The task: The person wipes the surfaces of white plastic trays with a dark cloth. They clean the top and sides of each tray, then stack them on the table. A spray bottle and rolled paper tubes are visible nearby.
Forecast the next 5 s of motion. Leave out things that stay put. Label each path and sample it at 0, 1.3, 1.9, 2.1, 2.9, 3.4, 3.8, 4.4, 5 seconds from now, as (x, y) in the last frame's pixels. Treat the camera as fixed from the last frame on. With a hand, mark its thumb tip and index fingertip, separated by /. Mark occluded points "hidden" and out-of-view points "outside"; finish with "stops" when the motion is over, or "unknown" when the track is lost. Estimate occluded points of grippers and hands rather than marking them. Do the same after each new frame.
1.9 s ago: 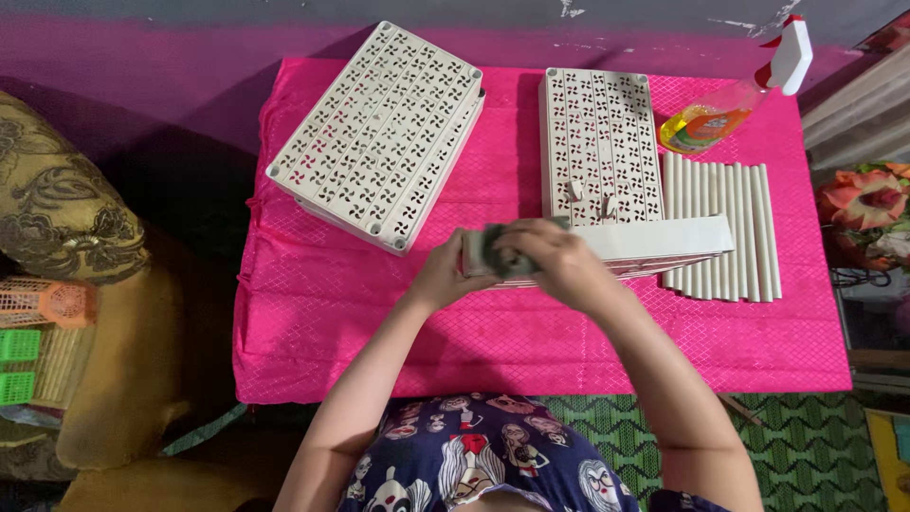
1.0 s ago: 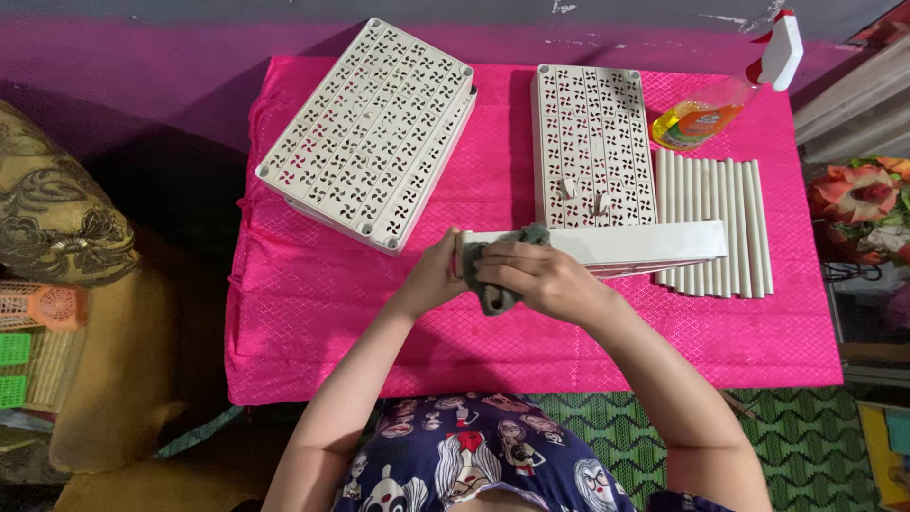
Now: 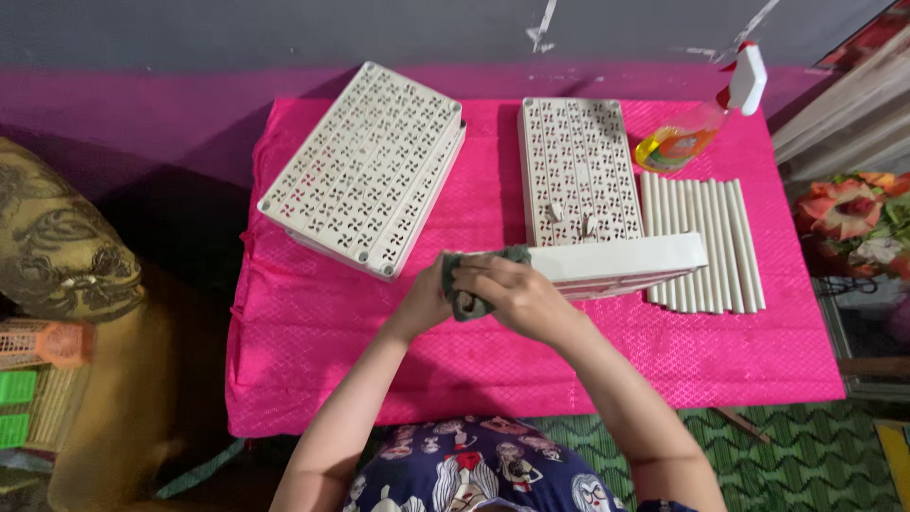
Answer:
white perforated plastic tray: (580, 266) (578, 259) (572, 262) (575, 262) (577, 275) (572, 266) (550, 272) (537, 279) (535, 276)
dark cleaning cloth: (473, 282) (496, 280) (467, 264) (467, 281) (491, 274) (517, 267) (611, 262) (658, 267) (663, 255)
left hand: (476, 287)/(465, 263) (479, 295)/(460, 255) (481, 295)/(466, 254) (479, 284)/(468, 261) (485, 305)/(469, 270) (479, 302)/(462, 247) (463, 306)/(443, 250) (449, 302)/(433, 251) (444, 300)/(430, 250)
right hand: (493, 290)/(468, 279) (508, 287)/(485, 275) (481, 280)/(457, 257) (480, 291)/(452, 277) (511, 284)/(488, 271) (530, 280)/(510, 262) (617, 270)/(611, 249) (666, 272)/(665, 254) (662, 262)/(667, 242)

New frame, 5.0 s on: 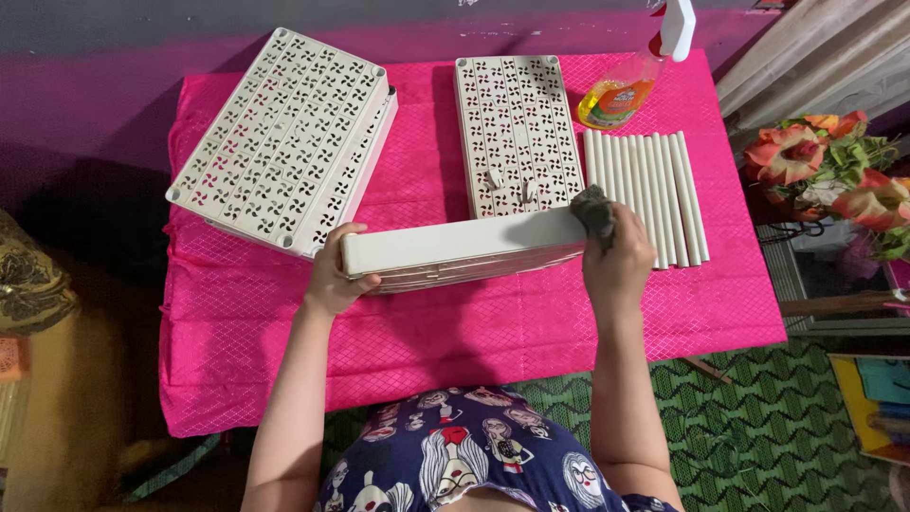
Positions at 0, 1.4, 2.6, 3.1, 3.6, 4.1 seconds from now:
white perforated plastic tray: (473, 247) (478, 250) (483, 251) (481, 250) (454, 240) (528, 230)
dark cleaning cloth: (594, 215) (521, 245) (636, 236) (635, 235) (664, 224) (696, 202)
left hand: (379, 281)/(363, 230) (380, 280)/(361, 226) (384, 279)/(365, 224) (529, 282)/(511, 202) (542, 245)/(523, 183) (439, 280)/(413, 213)
right hand: (594, 223)/(596, 201) (525, 249)/(521, 237) (630, 225)/(627, 215) (635, 223)/(629, 226) (689, 211)/(678, 199) (696, 190)/(693, 191)

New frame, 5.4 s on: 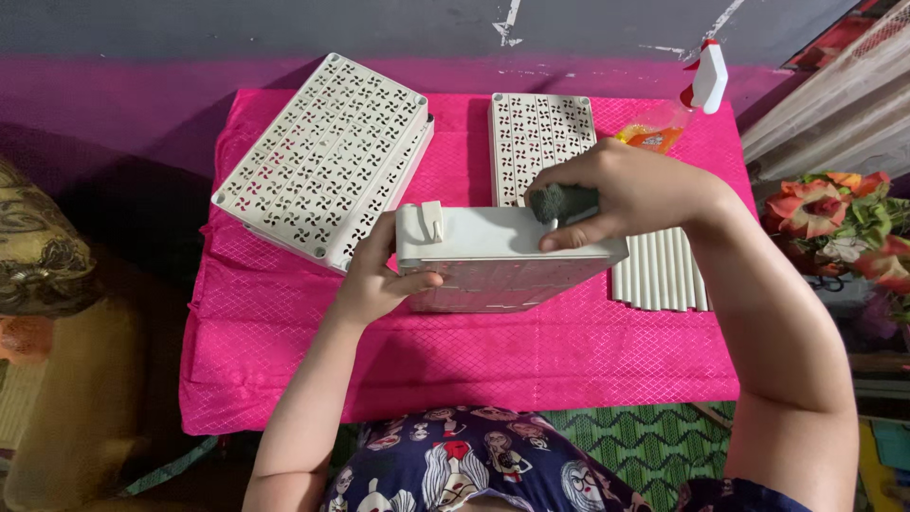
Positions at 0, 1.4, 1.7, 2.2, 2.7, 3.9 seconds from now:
white perforated plastic tray: (509, 253) (497, 249) (512, 247) (518, 245) (520, 248) (534, 243)
dark cleaning cloth: (563, 203) (602, 158) (528, 128) (450, 184) (571, 156) (448, 226)
small white plastic hook: (553, 222) (550, 198) stops
small white plastic hook: (427, 223) (416, 217) (432, 212) (444, 208) (567, 198) (567, 198)
left hand: (440, 283)/(421, 220) (436, 277)/(415, 209) (449, 273)/(427, 207) (452, 271)/(428, 206) (452, 277)/(431, 211) (457, 262)/(442, 211)
right hand: (548, 252)/(533, 204) (577, 157)/(588, 145) (509, 180)/(512, 132) (449, 233)/(454, 189) (541, 172)/(568, 160) (429, 255)/(404, 219)

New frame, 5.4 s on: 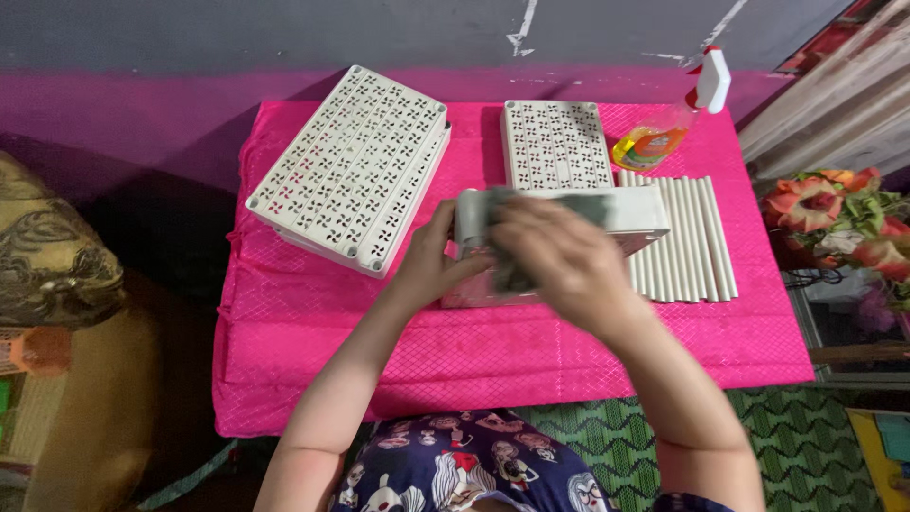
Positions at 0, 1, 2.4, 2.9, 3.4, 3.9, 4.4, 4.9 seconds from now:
white perforated plastic tray: (557, 239) (542, 234) (548, 249) (543, 245) (537, 241) (534, 242) (532, 241) (544, 243)
dark cleaning cloth: (529, 235) (624, 217) (648, 268) (614, 247) (660, 210) (641, 215) (623, 219) (550, 239)
right hand: (515, 251)/(502, 227) (601, 214)/(608, 193) (642, 247)/(646, 242) (605, 252)/(602, 233) (667, 225)/(656, 184) (655, 233)/(644, 189) (621, 224)/(619, 194) (537, 250)/(528, 220)

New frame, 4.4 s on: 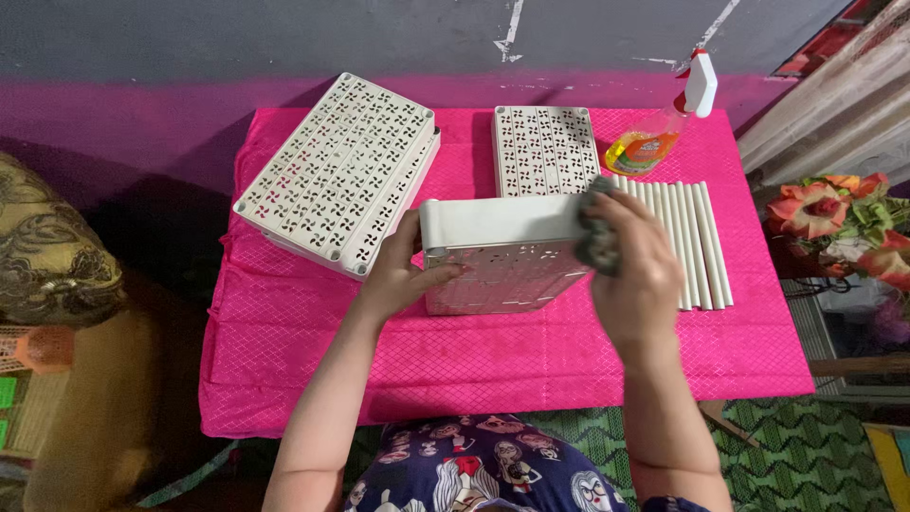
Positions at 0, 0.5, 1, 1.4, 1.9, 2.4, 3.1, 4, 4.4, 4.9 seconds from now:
white perforated plastic tray: (515, 247) (526, 250) (480, 241) (472, 266) (559, 287) (554, 276) (554, 273) (554, 274) (554, 277) (553, 282)
dark cleaning cloth: (599, 229) (524, 247) (613, 257) (597, 276) (556, 281) (456, 246) (440, 256) (520, 253) (490, 278) (458, 283)
left hand: (462, 275)/(441, 214) (460, 277)/(442, 216) (411, 271)/(404, 209) (391, 289)/(392, 239) (461, 317)/(451, 253) (452, 286)/(441, 241) (450, 292)/(439, 249) (454, 291)/(443, 245) (447, 290)/(436, 244) (446, 291)/(434, 247)
right hand: (598, 233)/(594, 204) (512, 258)/(501, 228) (609, 247)/(601, 224) (565, 309)/(572, 251) (540, 309)/(552, 273) (458, 262)/(444, 229) (438, 282)/(426, 255) (525, 258)/(510, 225) (477, 284)/(467, 265) (447, 291)/(436, 266)

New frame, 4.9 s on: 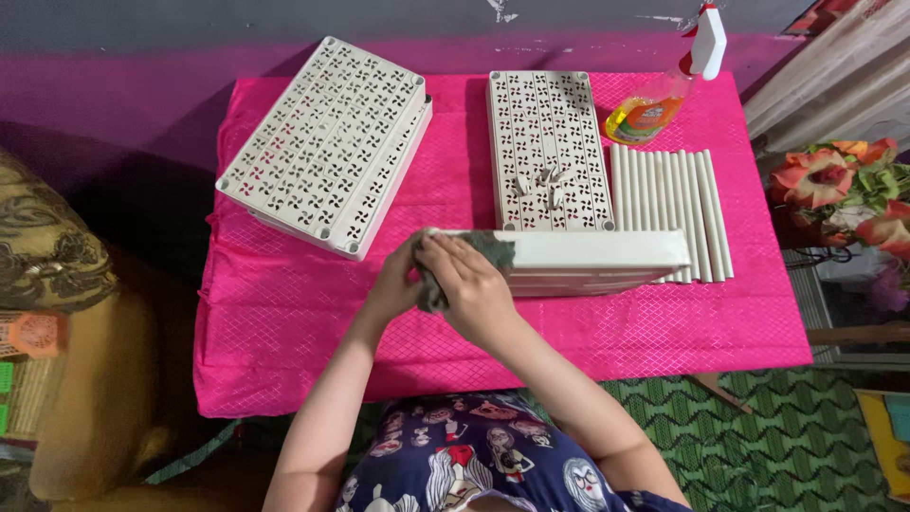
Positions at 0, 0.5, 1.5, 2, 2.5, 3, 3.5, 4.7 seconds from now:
white perforated plastic tray: (557, 260) (553, 257) (549, 257) (545, 255) (548, 259) (543, 255) stops
dark cleaning cloth: (458, 266) (525, 257) (622, 265) (591, 262) (556, 269) (599, 266) (568, 261) (517, 250)
right hand: (446, 274)/(434, 249) (502, 270)/(503, 236) (599, 257)/(602, 237) (573, 258)/(574, 243) (529, 283)/(528, 254) (590, 272)/(588, 247) (548, 270)/(552, 245) (488, 257)/(494, 230)

